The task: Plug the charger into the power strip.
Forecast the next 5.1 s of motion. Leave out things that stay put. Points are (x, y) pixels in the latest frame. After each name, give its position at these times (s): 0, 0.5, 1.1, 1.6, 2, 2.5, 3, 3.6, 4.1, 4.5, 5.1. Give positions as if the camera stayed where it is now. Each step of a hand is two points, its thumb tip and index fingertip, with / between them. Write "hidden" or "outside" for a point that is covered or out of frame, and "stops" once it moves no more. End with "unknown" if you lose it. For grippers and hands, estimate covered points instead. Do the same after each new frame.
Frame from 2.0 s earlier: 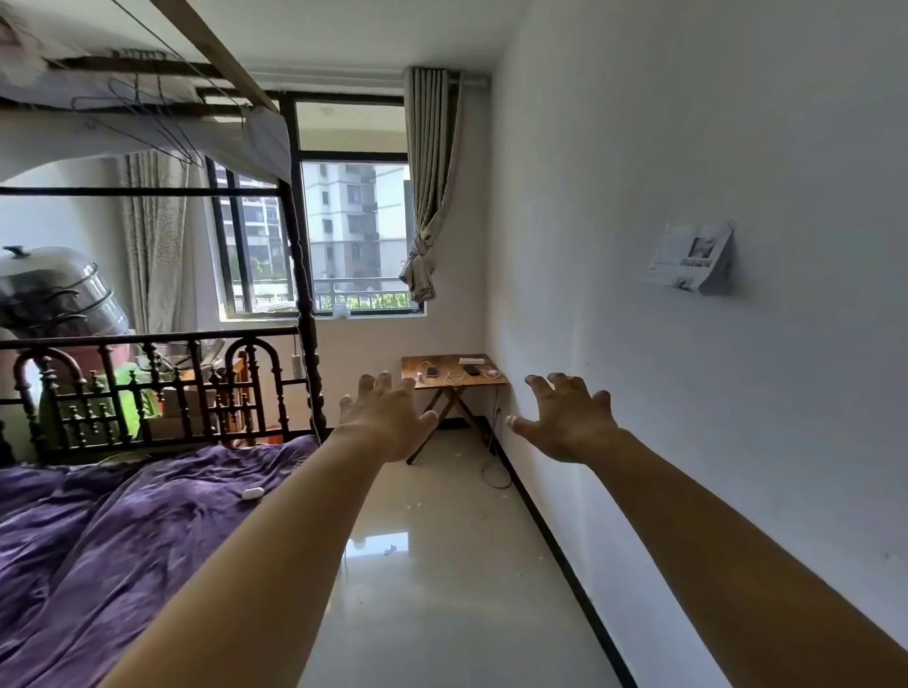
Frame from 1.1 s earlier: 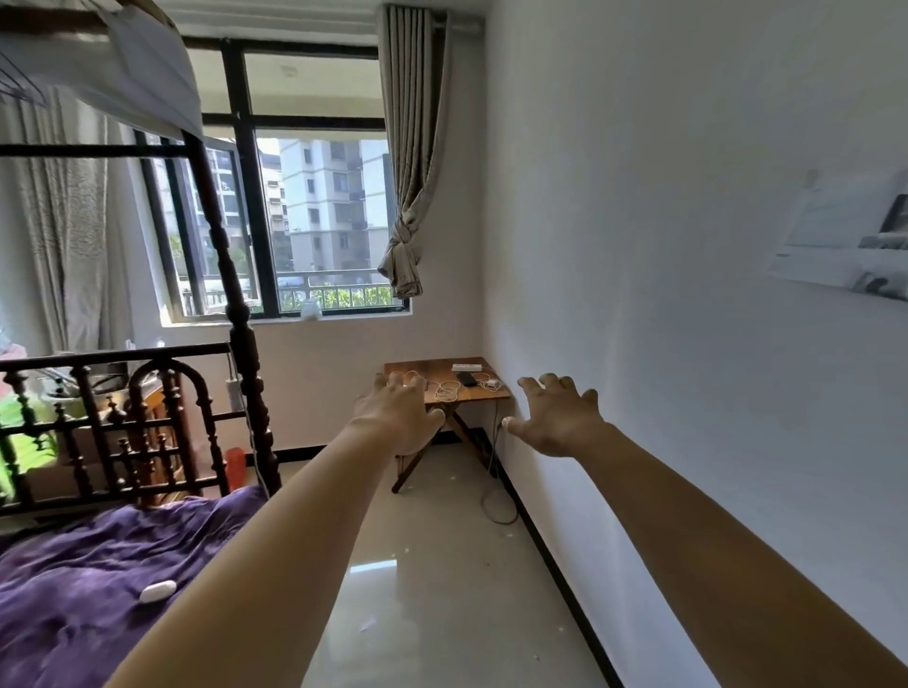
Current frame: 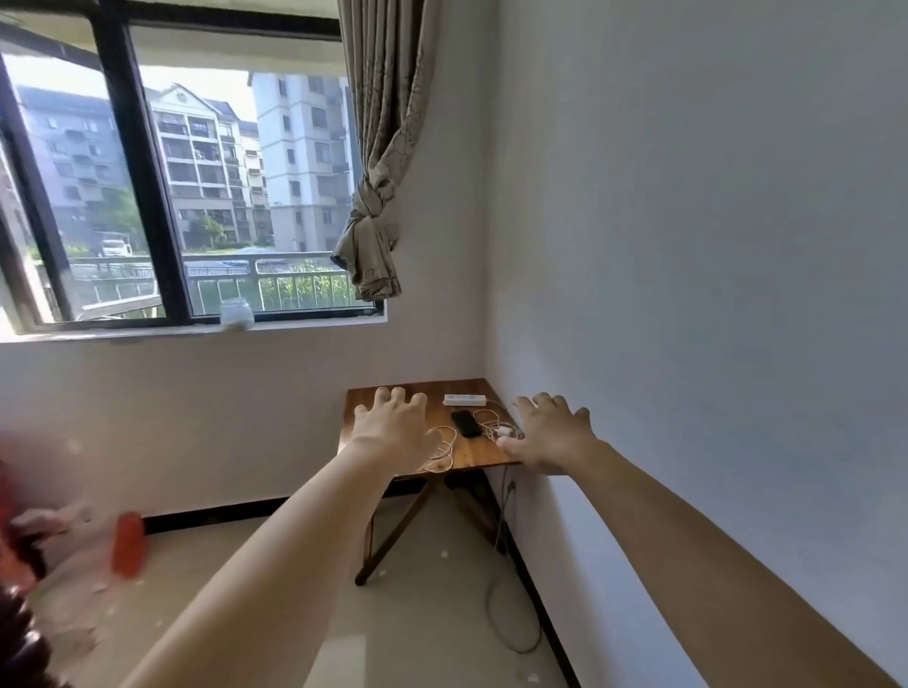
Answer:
white charger plug: (504, 431) (504, 431) (504, 431) (504, 431) (504, 431) (502, 426) (483, 387) (473, 389) (469, 392) stops
white charging cable: (494, 424) (494, 424) (494, 424) (494, 424) (494, 424) (494, 424) (495, 405) (493, 404) stops
left hand: (437, 428)/(422, 399) (446, 348)/(439, 336) (455, 328)/(448, 321) (457, 347)/(452, 342) (472, 397)/(469, 395) (479, 419)/(472, 411) (477, 414)/(470, 393) stops
right hand: (500, 436)/(514, 395) (478, 355)/(489, 335) (482, 334)/(489, 322) (478, 351)/(486, 344) (492, 405)/(498, 403) (495, 419)/(502, 423) (480, 381)/(483, 383) (467, 386)/(475, 384) (464, 385)/(470, 390) stops

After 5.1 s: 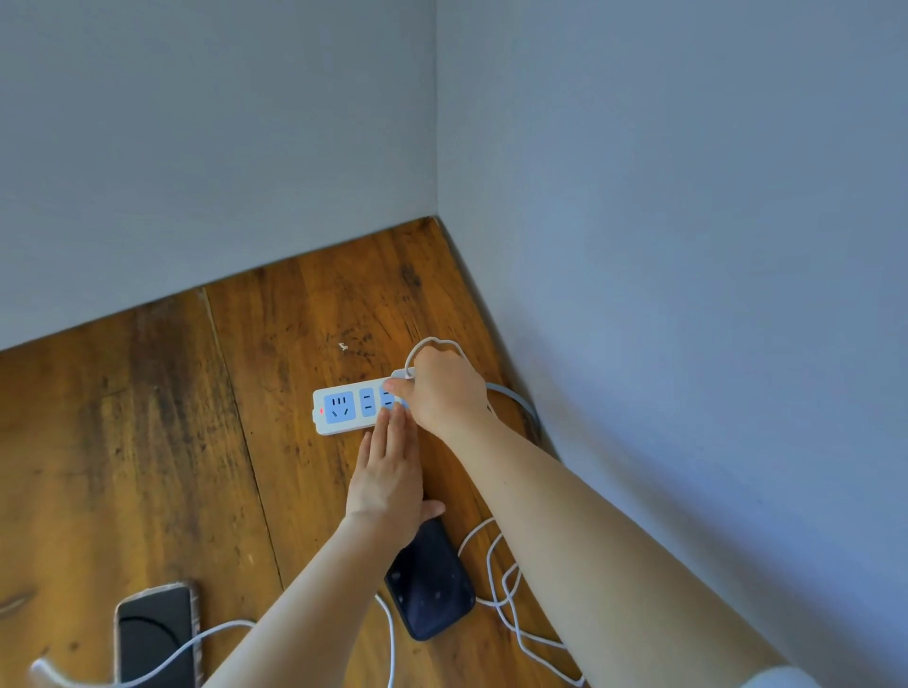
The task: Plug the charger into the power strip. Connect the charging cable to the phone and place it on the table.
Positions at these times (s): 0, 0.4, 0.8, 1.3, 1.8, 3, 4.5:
black phone: (427, 579) (427, 579) (427, 579) (427, 579) (431, 594) outside outside
white charging cable: (506, 584) (538, 600) (538, 600) (551, 605) (556, 625) outside outside
left hand: (442, 488)/(408, 403) (452, 530)/(415, 470) (450, 601)/(396, 541) (450, 581)/(369, 527) (440, 577)/(382, 558) outside outside/(399, 654)
right hand: (387, 376)/(412, 373) (477, 459)/(484, 436) (595, 614)/(602, 601) (590, 620)/(597, 633) (618, 634)/(600, 622) outside outside

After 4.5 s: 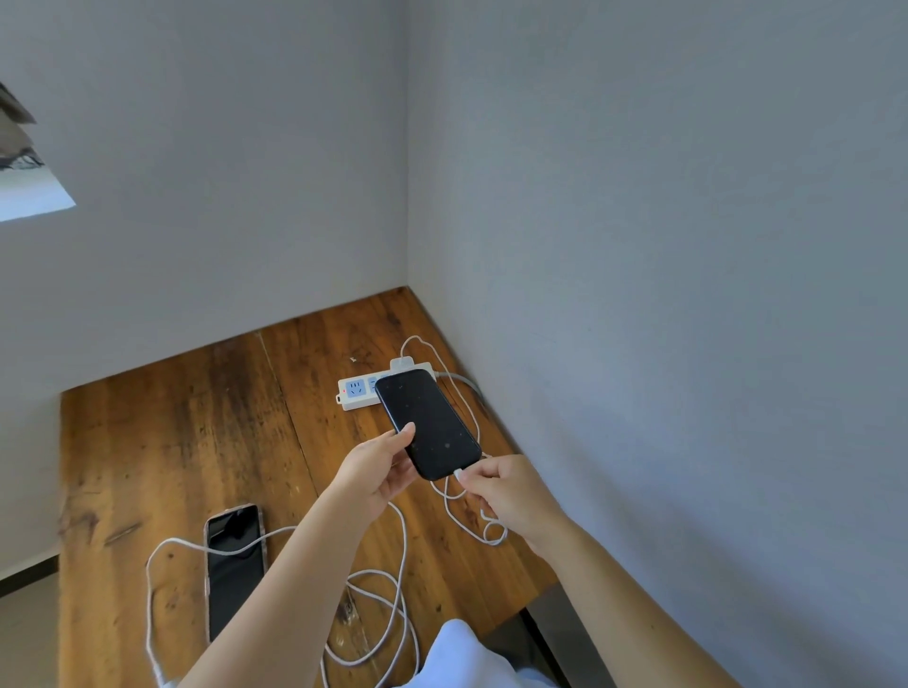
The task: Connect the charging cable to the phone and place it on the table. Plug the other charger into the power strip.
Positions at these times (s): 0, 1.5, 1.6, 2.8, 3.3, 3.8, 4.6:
black phone: (428, 423) (433, 424) (433, 424) (435, 424) (413, 440) (438, 479) (439, 481)
white charging cable: (475, 514) (474, 517) (475, 517) (476, 515) (476, 476) (491, 493) (496, 483)
left hand: (417, 430)/(414, 431) (416, 429)/(414, 432) (415, 430)/(414, 432) (414, 431)/(412, 431) (396, 446)/(392, 450) (425, 488)/(416, 491) (316, 566)/(312, 553)
right hand: (458, 468)/(452, 484) (460, 477)/(452, 480) (460, 476)/(453, 481) (461, 480)/(455, 483) (466, 511)/(464, 515) (483, 538)/(485, 552) (385, 562)/(386, 569)

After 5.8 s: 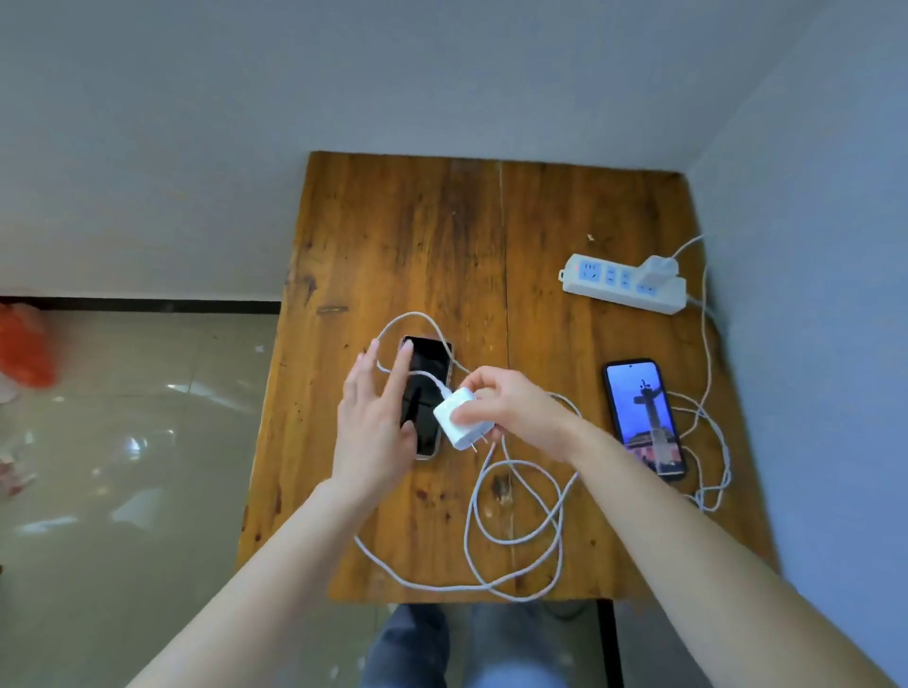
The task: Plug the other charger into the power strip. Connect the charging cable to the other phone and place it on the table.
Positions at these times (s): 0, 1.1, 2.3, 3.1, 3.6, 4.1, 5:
white charger plug: (463, 418) (615, 245) (590, 255) (600, 258) stops
white charging cable: (511, 511) (565, 437) (563, 440) (521, 492) (521, 492) (519, 491) (537, 482)
left hand: (404, 424)/(403, 345) (569, 319)/(587, 269) (564, 320)/(582, 268) (434, 395)/(427, 356) (298, 523)/(296, 476) (317, 503)/(308, 455) (424, 419)/(406, 412)
right hand: (451, 416)/(455, 402) (616, 247)/(616, 241) (590, 261)/(584, 239) (503, 352)/(494, 345) (345, 515)/(364, 499) (381, 504)/(378, 507) (498, 499)/(484, 519)

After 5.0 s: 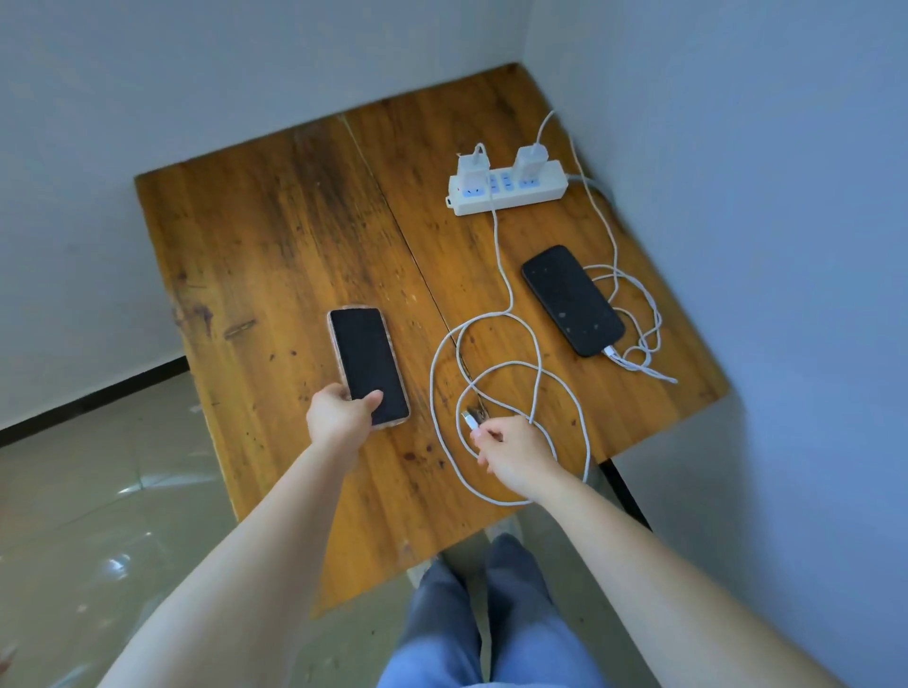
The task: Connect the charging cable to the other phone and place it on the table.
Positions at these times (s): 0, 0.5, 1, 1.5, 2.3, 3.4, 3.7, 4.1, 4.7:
phone in clear case: (367, 365) (389, 428) (396, 414) (403, 410) (409, 395) (425, 369) (427, 372) stops
left hand: (377, 390)/(358, 393) (403, 449)/(396, 451) (412, 442)/(405, 439) (420, 437)/(412, 435) (433, 432)/(424, 430) (435, 438)/(423, 410) (436, 440)/(426, 410) (440, 440)/(430, 411) (442, 440)/(440, 410)
right hand: (475, 427)/(471, 450) (469, 463)/(467, 490) (464, 461)/(470, 492) (464, 448)/(470, 472) (475, 439)/(481, 470) (486, 456)/(478, 473) (487, 459)/(481, 481) stops

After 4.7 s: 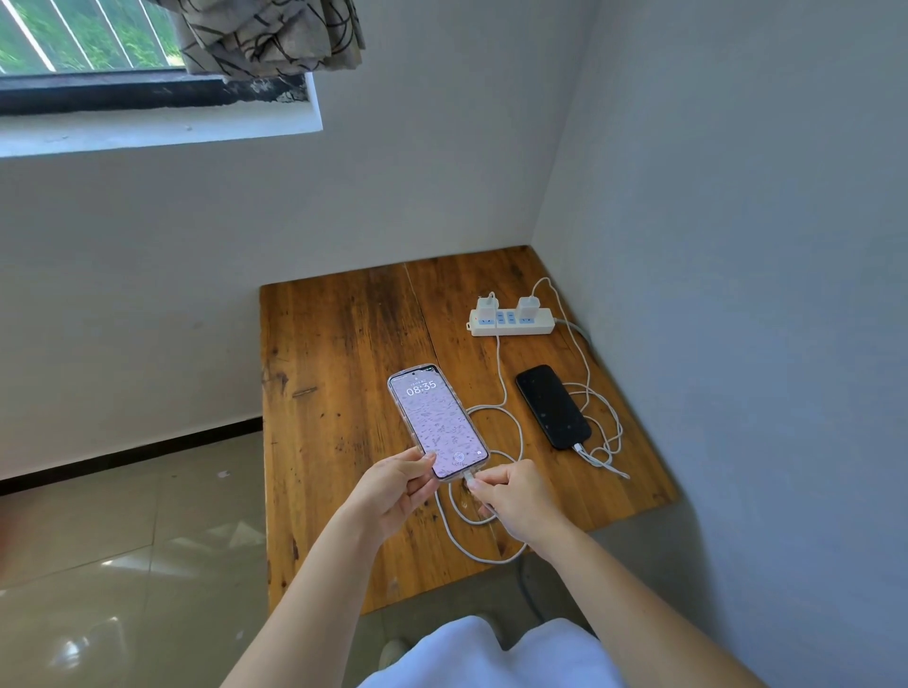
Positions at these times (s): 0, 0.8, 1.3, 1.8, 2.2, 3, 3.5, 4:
phone in clear case: (438, 421) (436, 423) (435, 423) (431, 421) (421, 416) (383, 405) (392, 421) (395, 431)
white charging cable: (488, 455) (487, 455) (485, 455) (484, 453) (482, 451) (472, 447) stops
left hand: (438, 462)/(440, 449) (435, 462)/(437, 450) (433, 462)/(435, 449) (431, 457)/(431, 447) (422, 453)/(422, 446) (380, 437)/(374, 432) (387, 446)/(379, 443) (387, 458)/(379, 456)

